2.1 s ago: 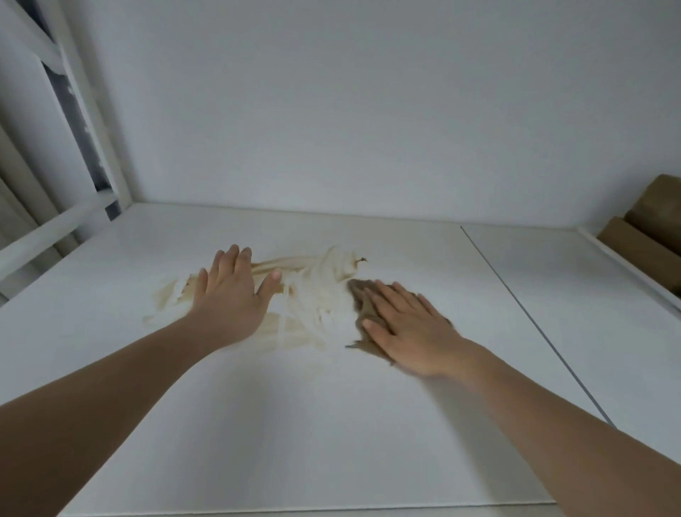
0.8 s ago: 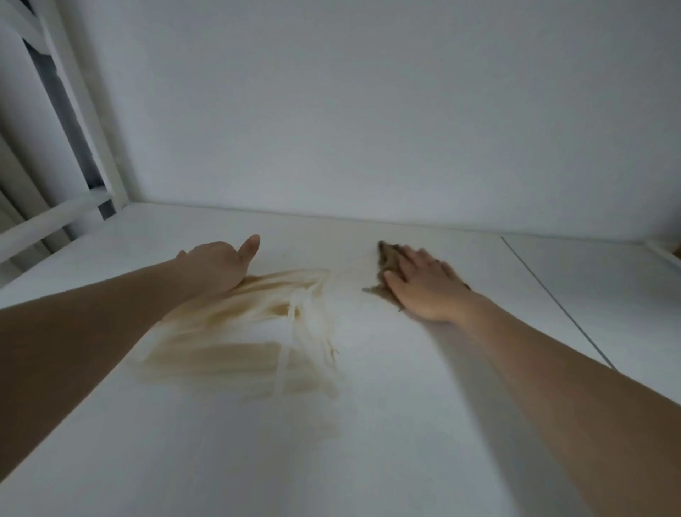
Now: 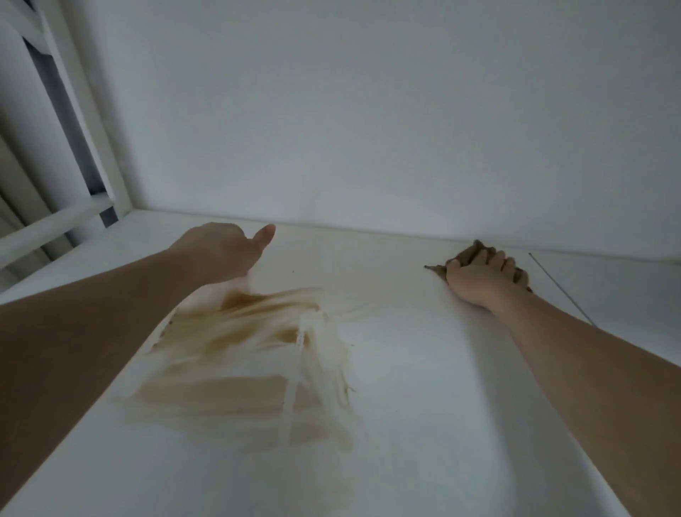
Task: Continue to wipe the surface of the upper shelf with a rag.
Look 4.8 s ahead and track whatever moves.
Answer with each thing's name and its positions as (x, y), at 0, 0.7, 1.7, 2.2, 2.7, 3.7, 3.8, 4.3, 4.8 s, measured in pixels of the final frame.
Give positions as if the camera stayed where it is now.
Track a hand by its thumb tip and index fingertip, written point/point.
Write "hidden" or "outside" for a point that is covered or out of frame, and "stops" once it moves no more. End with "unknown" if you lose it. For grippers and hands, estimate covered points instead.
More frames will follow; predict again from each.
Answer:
brown rag: (477, 267) (327, 269) (362, 348) (381, 378) (421, 418) outside outside outside outside
left hand: (272, 224)/(240, 269) (271, 235)/(238, 269) (162, 372)/(154, 316) (93, 494)/(104, 365) (97, 486)/(108, 367) (60, 509)/(69, 399) outside/(26, 416) outside/(40, 419) outside/(78, 418)
right hand: (455, 262)/(487, 249) (312, 272)/(316, 247) (325, 343)/(344, 305) (338, 377)/(368, 330) (356, 414)/(406, 362) outside/(428, 461) outside/(467, 451) outside/(261, 481) outside

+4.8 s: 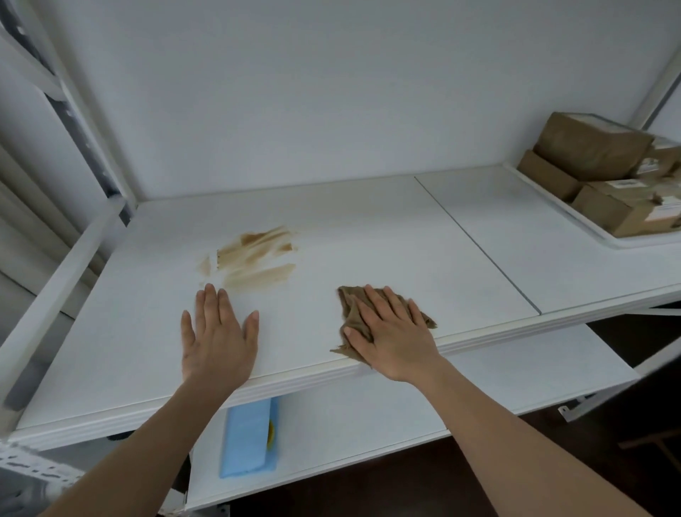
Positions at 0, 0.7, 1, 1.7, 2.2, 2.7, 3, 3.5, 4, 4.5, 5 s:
brown rag: (375, 320) (491, 292) (448, 288) (291, 321) (299, 292) (301, 306) (305, 297) (336, 277) (302, 279) (286, 250) (279, 232)
left hand: (251, 311)/(216, 287) (338, 298)/(309, 270) (309, 303)/(285, 280) (232, 313)/(215, 293) (265, 287)/(281, 296) (283, 282)/(301, 283) (281, 275)/(294, 278) (201, 307)/(185, 274) (168, 279)/(163, 254) (161, 262)/(167, 260) (160, 255)/(162, 258)
right hand: (349, 325)/(353, 292) (463, 289)/(482, 270) (416, 290)/(433, 266) (275, 318)/(271, 297) (320, 250)/(292, 250) (311, 276)/(302, 290) (325, 273)/(314, 268) (308, 280)/(333, 262) (290, 269)/(296, 274) (276, 249)/(271, 231) (266, 232)/(265, 215)

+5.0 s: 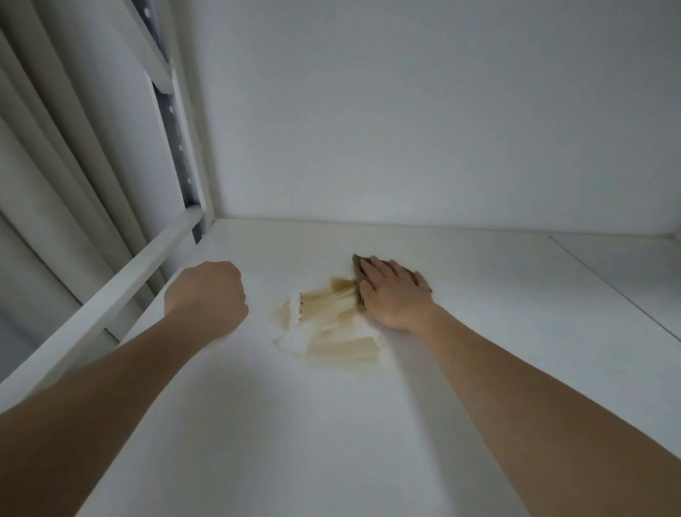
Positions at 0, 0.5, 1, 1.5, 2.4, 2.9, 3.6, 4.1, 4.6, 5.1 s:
brown rag: (379, 281) (394, 263) (388, 249) (398, 239) (358, 282) (371, 305) (407, 352) (372, 395) (349, 445) (327, 453)
left hand: (230, 288)/(230, 292) (231, 273)/(235, 245) (252, 264)/(246, 239) (251, 266)/(243, 244) (246, 264)/(248, 245) (200, 308)/(203, 280) (193, 370)/(188, 330) (171, 397)/(168, 355) (168, 398)/(169, 368) (146, 433)/(128, 387)
right hand: (365, 279)/(363, 256) (377, 258)/(379, 241) (374, 245)/(376, 230) (384, 239)/(392, 231) (349, 279)/(336, 258) (361, 302)/(351, 276) (396, 353)/(385, 316) (360, 403)/(349, 352) (326, 465)/(317, 395) (292, 473)/(297, 400)

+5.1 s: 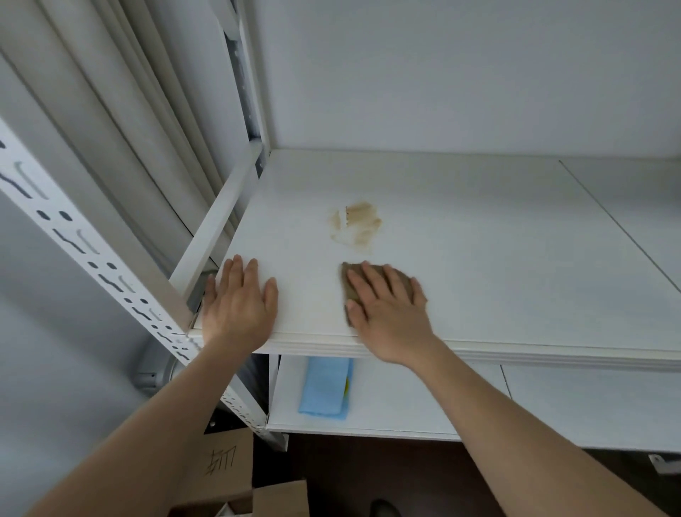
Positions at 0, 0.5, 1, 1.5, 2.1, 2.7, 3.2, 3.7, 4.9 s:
brown rag: (370, 291) (397, 282) (383, 294) (365, 268) (367, 240) (377, 215) (348, 207) (341, 189) (293, 168)
left hand: (268, 279)/(249, 258) (275, 280)/(248, 257) (274, 281)/(248, 256) (281, 262)/(263, 242) (274, 222)/(257, 204) (284, 227)/(273, 199) (288, 210)/(277, 210) (284, 203)/(279, 202) (283, 200)/(272, 174)
right hand: (352, 295)/(351, 266) (378, 287)/(381, 257) (373, 300)/(366, 269) (354, 274)/(349, 245) (361, 243)/(358, 219) (372, 214)/(365, 195) (342, 208)/(335, 192) (331, 189)/(328, 174) (278, 169)/(278, 154)

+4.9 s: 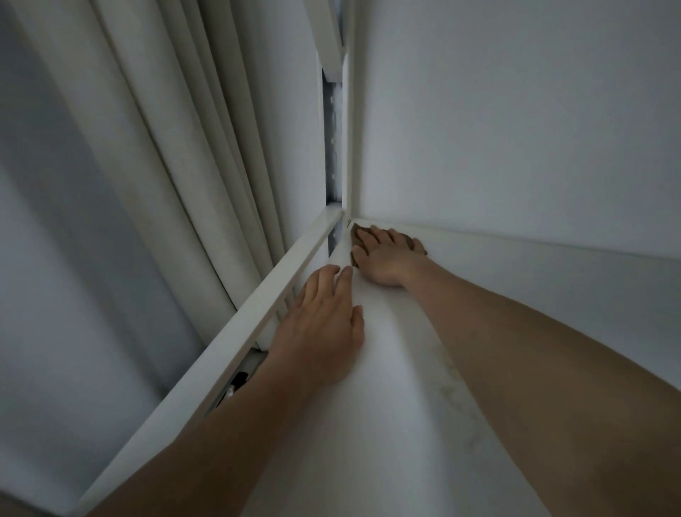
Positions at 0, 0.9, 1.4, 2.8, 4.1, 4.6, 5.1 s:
brown rag: (378, 246) (390, 316) (350, 321) (604, 415) (560, 444) (663, 508) outside
left hand: (361, 299)/(350, 256) (316, 345)/(324, 302) (300, 385)/(284, 338) (281, 460)/(282, 404) (272, 465)/(278, 411) (276, 471)/(280, 418) outside/(341, 484)
right hand: (358, 246)/(360, 226) (378, 319)/(362, 289) (333, 329)/(322, 295) (578, 419)/(566, 364) (524, 451)/(508, 388) outside/(588, 436) outside

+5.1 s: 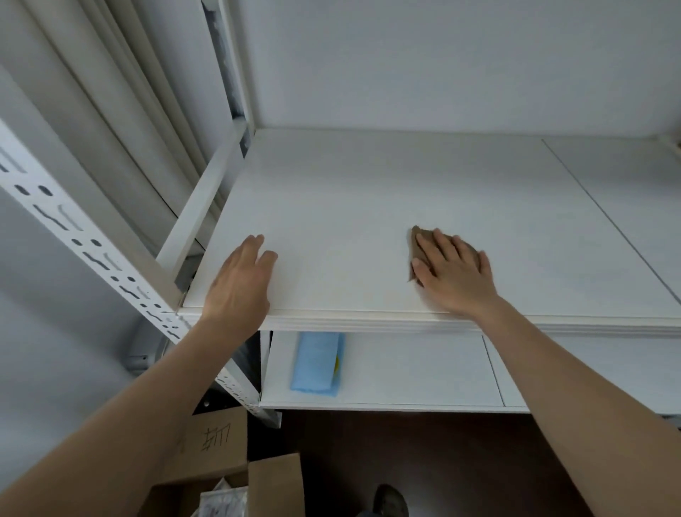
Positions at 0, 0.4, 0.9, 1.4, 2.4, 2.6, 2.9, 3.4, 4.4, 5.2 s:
brown rag: (438, 253) (380, 285) (305, 314) (319, 292) (308, 244) (315, 232) (316, 203) (306, 267) (287, 241) (257, 289)
left hand: (245, 283)/(268, 250) (244, 287)/(256, 266) (234, 277)/(240, 256) (285, 274)/(287, 293) (262, 249)/(245, 270) (263, 256)/(250, 277) (268, 220)/(280, 233) (275, 303)/(271, 299) (184, 253)/(210, 240) (163, 317)/(174, 329)
right hand: (417, 261)/(420, 234) (348, 304)/(357, 263) (289, 304)/(273, 286) (336, 248)/(298, 258) (366, 165)/(359, 176) (389, 120)/(377, 137) (397, 68)/(387, 81) (319, 198)/(317, 212) (261, 244)/(283, 211) (246, 307)/(222, 283)

